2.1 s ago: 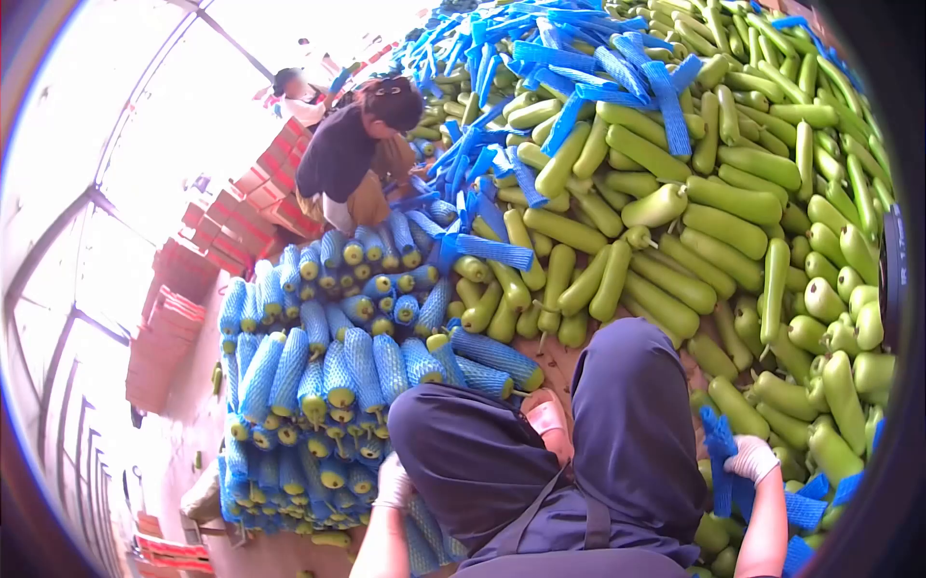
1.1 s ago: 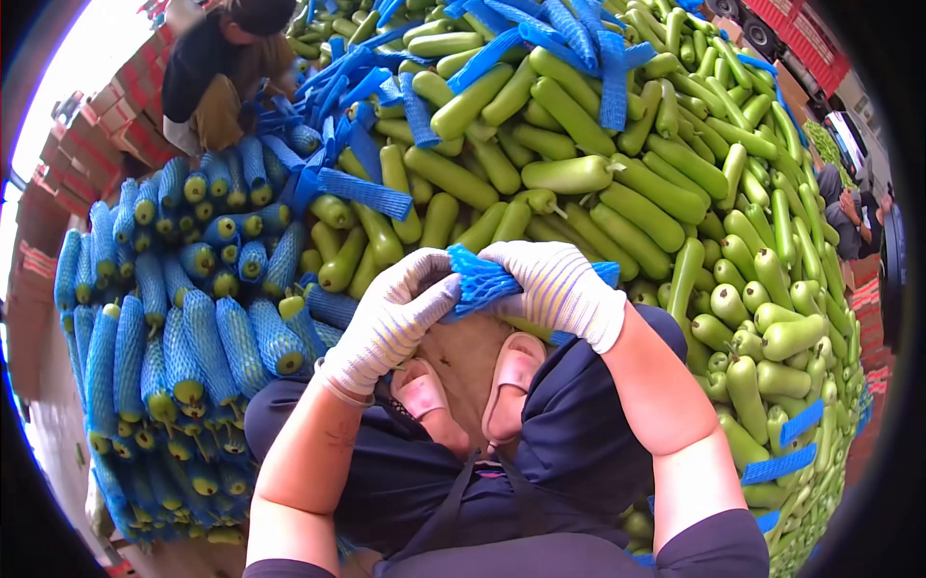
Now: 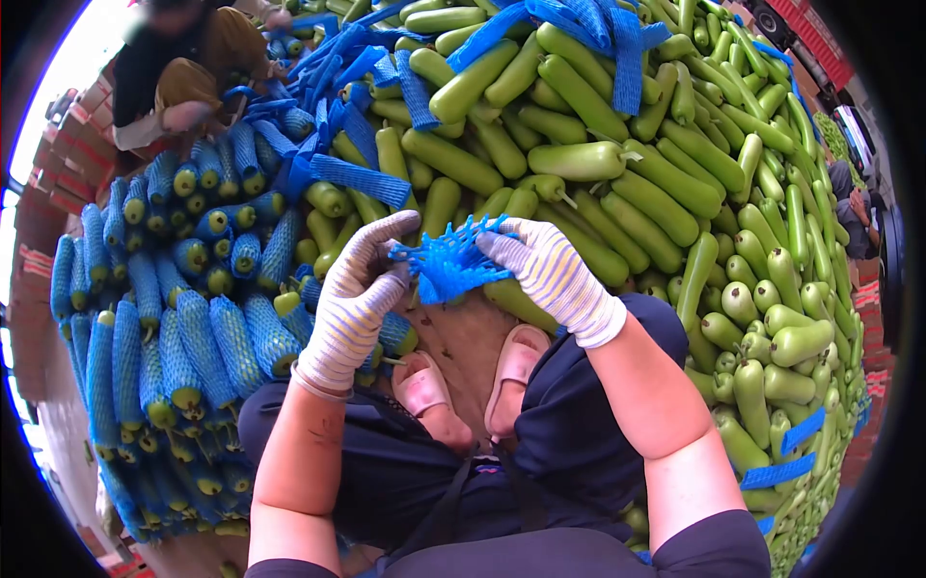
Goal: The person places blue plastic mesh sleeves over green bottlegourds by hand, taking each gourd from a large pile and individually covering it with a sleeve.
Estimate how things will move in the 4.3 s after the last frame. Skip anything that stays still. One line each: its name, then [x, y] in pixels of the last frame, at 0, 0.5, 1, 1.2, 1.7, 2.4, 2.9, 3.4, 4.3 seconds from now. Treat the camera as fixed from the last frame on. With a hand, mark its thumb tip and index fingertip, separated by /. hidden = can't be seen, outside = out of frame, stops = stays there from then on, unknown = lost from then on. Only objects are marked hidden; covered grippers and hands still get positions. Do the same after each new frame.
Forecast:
blue mesh sleeve: [451, 263] [495, 209] [503, 224] [472, 265] [406, 269] [400, 315] [391, 339] [382, 339] [390, 318]
left hand: [410, 274]/[413, 220] [472, 316]/[487, 269] [418, 264]/[434, 250] [447, 294]/[451, 266] unknown
right hand: [477, 243]/[466, 246] [481, 238]/[480, 226] [439, 271]/[438, 254] [421, 319]/[409, 307] [398, 374]/[384, 348] [392, 451]/[374, 433] [439, 342]/[433, 300] [466, 314]/[450, 301] [616, 149]/[621, 152]

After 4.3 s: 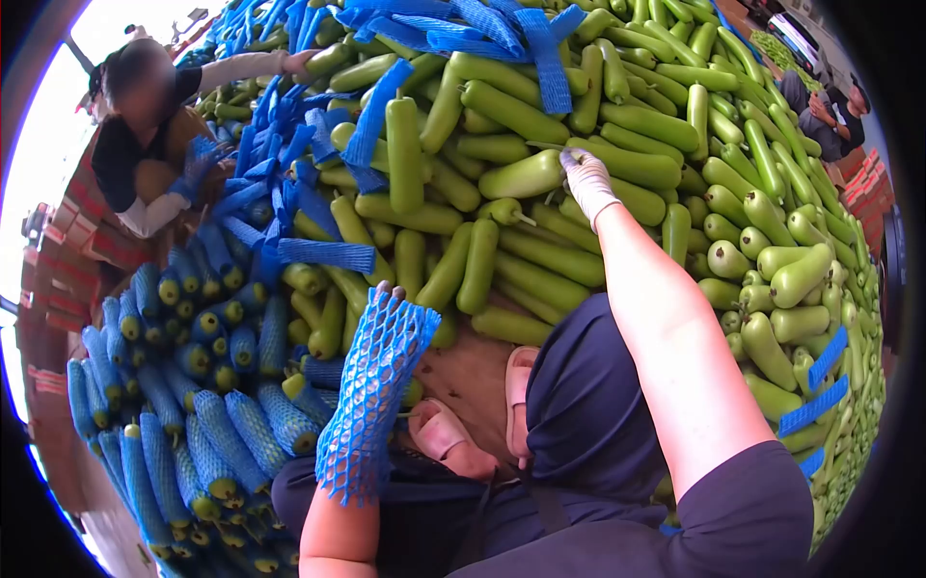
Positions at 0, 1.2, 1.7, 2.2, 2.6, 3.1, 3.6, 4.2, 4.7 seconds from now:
blue mesh sleeve: [373, 390] [380, 408] [329, 419] [355, 399] [398, 318] [375, 280] [399, 349] stops
green bottle gourd: [524, 175] [417, 260] [291, 270] [349, 297] [402, 302] [376, 279] [392, 348] [406, 356] [398, 354]
left hand: [414, 344]/[426, 316] [438, 372]/[442, 341] [325, 330]/[315, 303] [352, 334]/[356, 304] [372, 389]/[383, 341] [420, 385]/[391, 328] [319, 326]/[295, 291] [328, 345]/[322, 331] [275, 341]/[269, 329]
right hand: [557, 153]/[564, 153] [470, 164]/[472, 117] [344, 366]/[356, 339] [332, 286]/[338, 289] [396, 172]/[401, 185] [413, 229]/[395, 228] [391, 335]/[367, 328] [399, 355]/[376, 335] [398, 356]/[378, 337]

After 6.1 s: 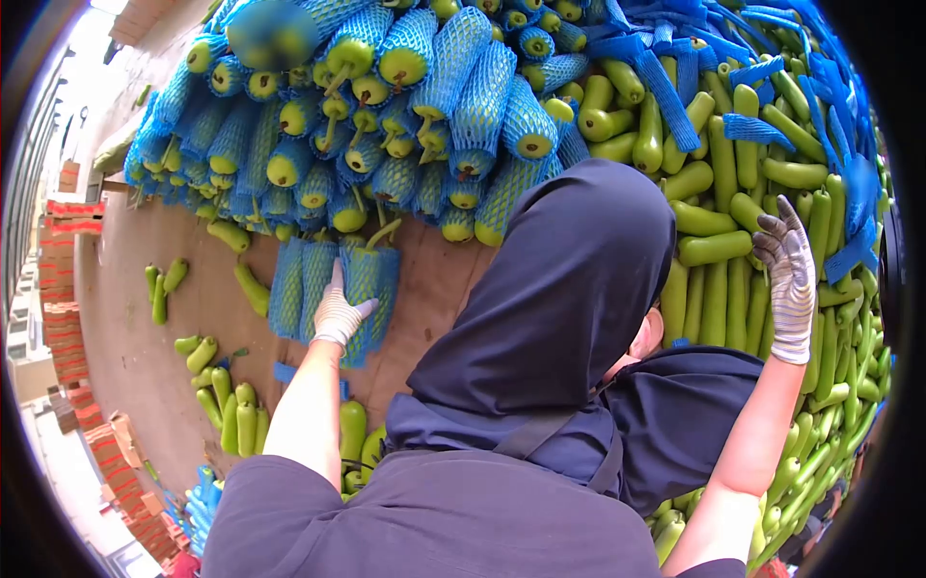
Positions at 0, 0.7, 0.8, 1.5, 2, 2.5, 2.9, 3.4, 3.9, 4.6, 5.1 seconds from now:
blue mesh sleeve: [368, 293] [425, 313] [425, 313] hidden hidden hidden hidden hidden hidden hidden hidden
green bottle gourd: [368, 293] [425, 313] [425, 313] hidden hidden hidden hidden hidden hidden hidden hidden
blue mesh sleeve: [757, 130] [757, 130] [757, 130] [755, 132] [750, 121] [713, 166] [722, 165] [736, 150] [738, 148] [714, 127] [663, 159]
green bottle gourd: [745, 137] [745, 137] [745, 137] [745, 137] [745, 137] [745, 137] [745, 137] [745, 137] [745, 137] [745, 137] [742, 114]
left hand: [373, 303]/[334, 259] [292, 83]/[301, 70] outside [767, 298]/[757, 307] [761, 124]/[749, 111] [740, 141]/[735, 130] [753, 222]/[786, 211] [733, 130]/[742, 128] [732, 177]/[744, 177] [752, 154]/[763, 156] [736, 115]/[746, 118]
right hand: [794, 234]/[777, 200] [800, 260]/[802, 242] [796, 270]/[799, 257] [741, 142]/[754, 134] [793, 134]/[771, 127] [766, 177]/[759, 163] [712, 171]/[713, 167] [720, 177]/[716, 175] [763, 193]/[750, 175] [771, 231]/[753, 204] [736, 117]/[754, 119]

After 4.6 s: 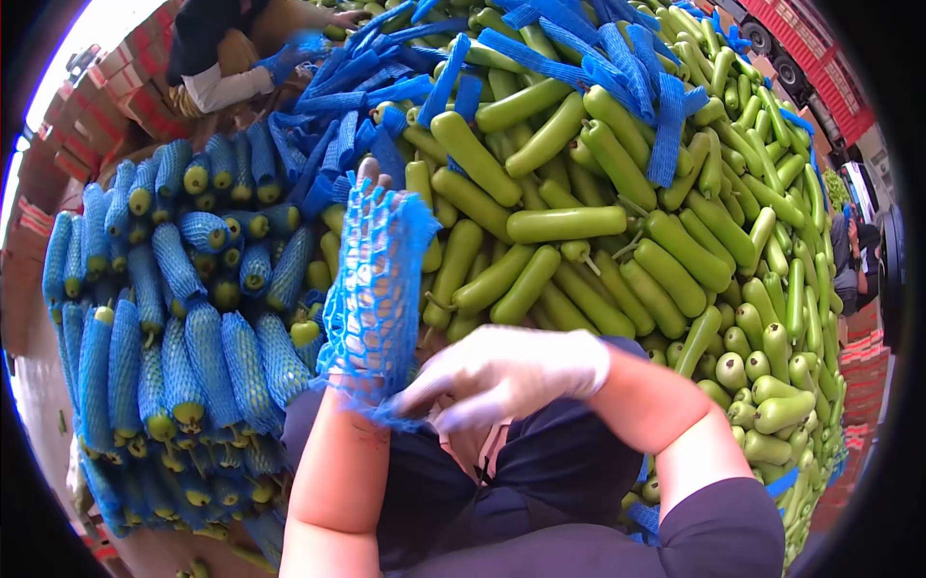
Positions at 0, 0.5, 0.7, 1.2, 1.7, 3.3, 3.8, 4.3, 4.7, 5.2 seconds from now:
blue mesh sleeve: [376, 289] [381, 292] [375, 292] [339, 323] [362, 355] [363, 368] [387, 364] [309, 360] [312, 355] [356, 345]
green bottle gourd: [475, 159] [458, 140] [452, 141] [453, 197] [427, 188] [453, 204] [496, 231] [454, 344] [453, 375] [457, 386]
left hand: [442, 254]/[457, 238] [417, 202]/[430, 190] [412, 208]/[425, 195] [431, 279]/[445, 256] [424, 274]/[427, 246] [434, 306]/[416, 263] [430, 332]/[440, 275] [352, 314]/[354, 264] [367, 352]/[345, 302] [426, 288]/[391, 246]
right hand: [445, 425]/[414, 409] [452, 155]/[474, 130] [454, 167]/[475, 140] [441, 227]/[407, 197] [468, 254]/[481, 193] [544, 176]/[465, 175] [521, 183]/[499, 179] [449, 366]/[457, 326] [448, 385]/[461, 355] [579, 221]/[576, 207]

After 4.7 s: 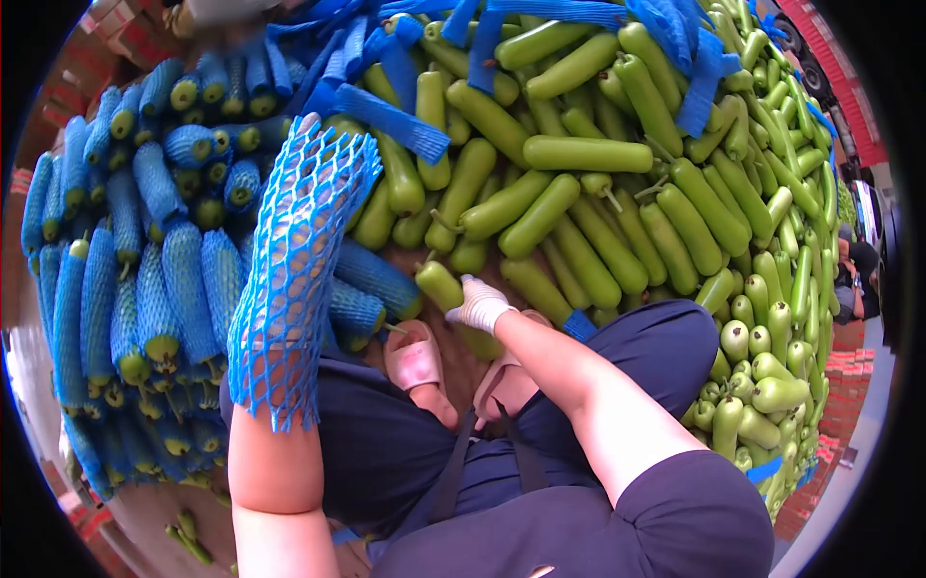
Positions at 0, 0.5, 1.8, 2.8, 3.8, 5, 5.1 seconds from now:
blue mesh sleeve: [299, 267] [351, 260] [366, 281] [506, 139] [276, 507] hidden hidden
green bottle gourd: [587, 155] [585, 155] [388, 133] [517, 136] [276, 506] hidden hidden
left hand: [366, 268]/[344, 208] [445, 191]/[404, 144] [423, 209]/[403, 176] [516, 261]/[479, 185] [284, 512]/[261, 500] [560, 235]/[554, 105] [516, 243]/[500, 171]
right hand: [448, 316]/[463, 284] [603, 154]/[600, 140] [433, 175]/[429, 177] [588, 88]/[556, 76] [524, 245]/[454, 205] [505, 147]/[500, 121] [503, 128]/[507, 96]

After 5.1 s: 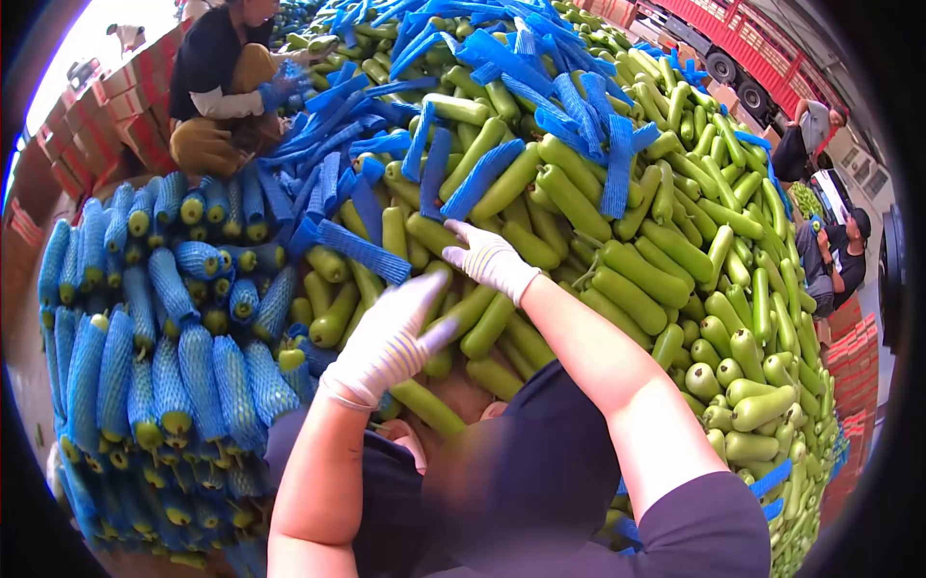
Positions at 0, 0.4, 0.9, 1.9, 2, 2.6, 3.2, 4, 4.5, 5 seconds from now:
blue mesh sleeve: [482, 178] [482, 178] [459, 196] [464, 244] [467, 256] [431, 260] [378, 271] [326, 300] [336, 329] [353, 341]
left hand: [445, 337]/[431, 289] [430, 278]/[416, 246] [435, 267]/[436, 237] [421, 275]/[432, 257] [425, 278]/[436, 265] [422, 308]/[428, 292] [396, 284]/[402, 257] [355, 253]/[361, 224] [374, 266]/[380, 256] [434, 308]/[451, 265]
right hand: [444, 254]/[446, 226] [448, 249]/[456, 213] [449, 262]/[446, 225] [439, 249]/[434, 243] [424, 264]/[420, 259] [399, 326]/[396, 315] [370, 375]/[362, 367] [365, 375]/[358, 371] [391, 354]/[371, 349] [428, 281]/[413, 255]

